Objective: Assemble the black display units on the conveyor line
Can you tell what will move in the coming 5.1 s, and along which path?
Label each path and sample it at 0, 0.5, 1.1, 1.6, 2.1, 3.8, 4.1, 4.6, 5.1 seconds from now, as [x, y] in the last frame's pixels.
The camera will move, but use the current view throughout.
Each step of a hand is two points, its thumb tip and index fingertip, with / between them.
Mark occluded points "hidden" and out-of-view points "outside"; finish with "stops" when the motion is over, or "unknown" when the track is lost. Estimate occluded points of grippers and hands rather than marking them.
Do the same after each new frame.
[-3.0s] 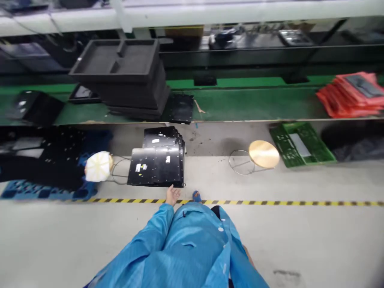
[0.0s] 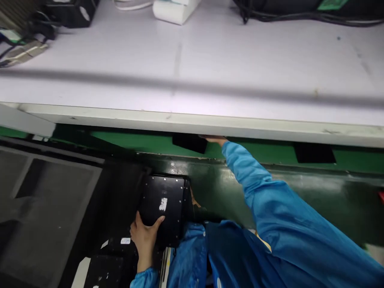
glossy black display panel: hidden [314, 201] [315, 207] [315, 207] [315, 207] [320, 206] [332, 204] [329, 256] [287, 256]
black fixture cover plate: [163, 208] [163, 208] [159, 197] [194, 187] [218, 194] [154, 209] stops
black fixture frame with cutouts: hidden hidden hidden [189, 186] [222, 196] [233, 192] stops
left hand: [161, 214]/[136, 210] [184, 214]/[160, 202] [179, 219]/[164, 205] [197, 229]/[190, 215] [228, 214]/[226, 208] unknown

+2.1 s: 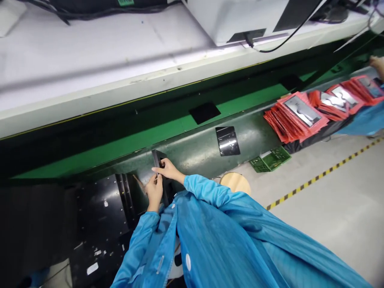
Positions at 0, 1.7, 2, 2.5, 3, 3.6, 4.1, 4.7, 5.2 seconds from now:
glossy black display panel: [227, 141] [228, 138] [227, 132] [189, 157] [179, 174] [180, 173] [175, 161] stops
black fixture cover plate: [158, 168] [94, 211] stops
black fixture frame with cutouts: [162, 168] [173, 161] stops
right hand: [151, 169]/[159, 167] [221, 145]/[237, 141] [226, 136]/[228, 140] [199, 169]/[189, 168] [190, 181]/[182, 180] [193, 177]/[189, 177] [184, 161]/[187, 167] [182, 165]/[186, 162] [189, 178]/[193, 177]

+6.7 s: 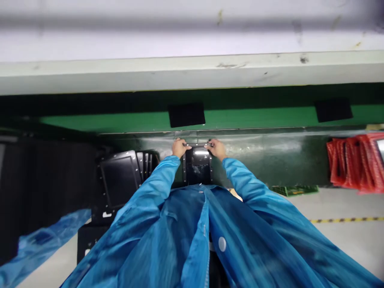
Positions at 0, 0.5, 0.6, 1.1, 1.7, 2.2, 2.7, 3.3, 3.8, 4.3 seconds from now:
black fixture cover plate: [121, 180] [121, 175] [122, 176] [119, 177] [195, 166] [198, 166] [249, 159] [253, 162] stops
black fixture frame with cutouts: [197, 166] [197, 166] [197, 166] [197, 166] [209, 164] [221, 163] [233, 161] [239, 166] stops
black fixture cover plate: hidden hidden hidden hidden [127, 182] [127, 182] [127, 182] [150, 177] [192, 171] [183, 165]
black fixture frame with cutouts: hidden hidden hidden hidden hidden hidden hidden hidden [194, 169] [186, 161]
left hand: [191, 147]/[188, 145] [133, 177]/[99, 180] [129, 180]/[98, 184] [131, 196]/[128, 195] [184, 167]/[183, 166] [186, 168]/[186, 168] [197, 167]/[196, 157] [148, 176]/[134, 175] [193, 182]/[191, 170] [180, 172]/[182, 171]
right hand: [207, 147]/[210, 145] [179, 170]/[178, 169] [160, 184]/[158, 183] [124, 195]/[137, 183] [207, 162]/[207, 168] [211, 163]/[211, 164] [253, 155]/[258, 152] [157, 178]/[160, 174] [188, 172]/[191, 171] [177, 163]/[185, 161]

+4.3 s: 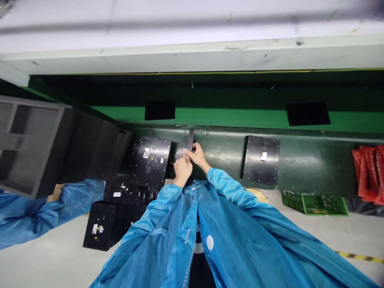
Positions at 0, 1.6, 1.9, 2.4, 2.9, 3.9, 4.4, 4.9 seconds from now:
glossy black display panel: [160, 110] [160, 110] [160, 110] [134, 97] [167, 107] [208, 157] [206, 154] [206, 154]
black fixture cover plate: [190, 150] [144, 156] stops
black fixture frame with cutouts: [193, 149] [206, 153] stops
left hand: [186, 157]/[188, 158] [125, 156]/[129, 156] [140, 126]/[138, 122] [139, 112]/[127, 110] [165, 128]/[164, 124] [202, 159]/[200, 158] [196, 159]/[194, 155] [195, 160]/[194, 153]
right hand: [184, 149]/[192, 149] [216, 143]/[213, 142] [216, 143]/[217, 146] [217, 150]/[220, 151] [195, 144]/[189, 149] unknown

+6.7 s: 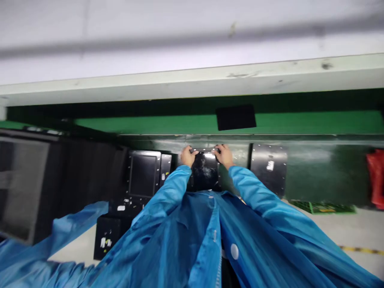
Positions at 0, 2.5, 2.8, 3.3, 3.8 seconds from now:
black fixture cover plate: [144, 174] [205, 169] [243, 174] [274, 173] [266, 178]
black fixture cover plate: [166, 170] [166, 170] [166, 170] [166, 170] [156, 184]
right hand: [213, 149]/[215, 146] [215, 166]/[218, 166] [251, 168]/[251, 170] [275, 174]/[277, 172] [168, 168]/[170, 168]

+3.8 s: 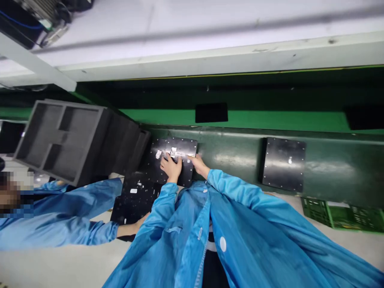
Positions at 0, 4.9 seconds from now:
glossy black display panel: [211, 113] [218, 155]
black fixture cover plate: [180, 158] [155, 163]
left hand: [180, 157]/[168, 153] [208, 165]/[203, 168]

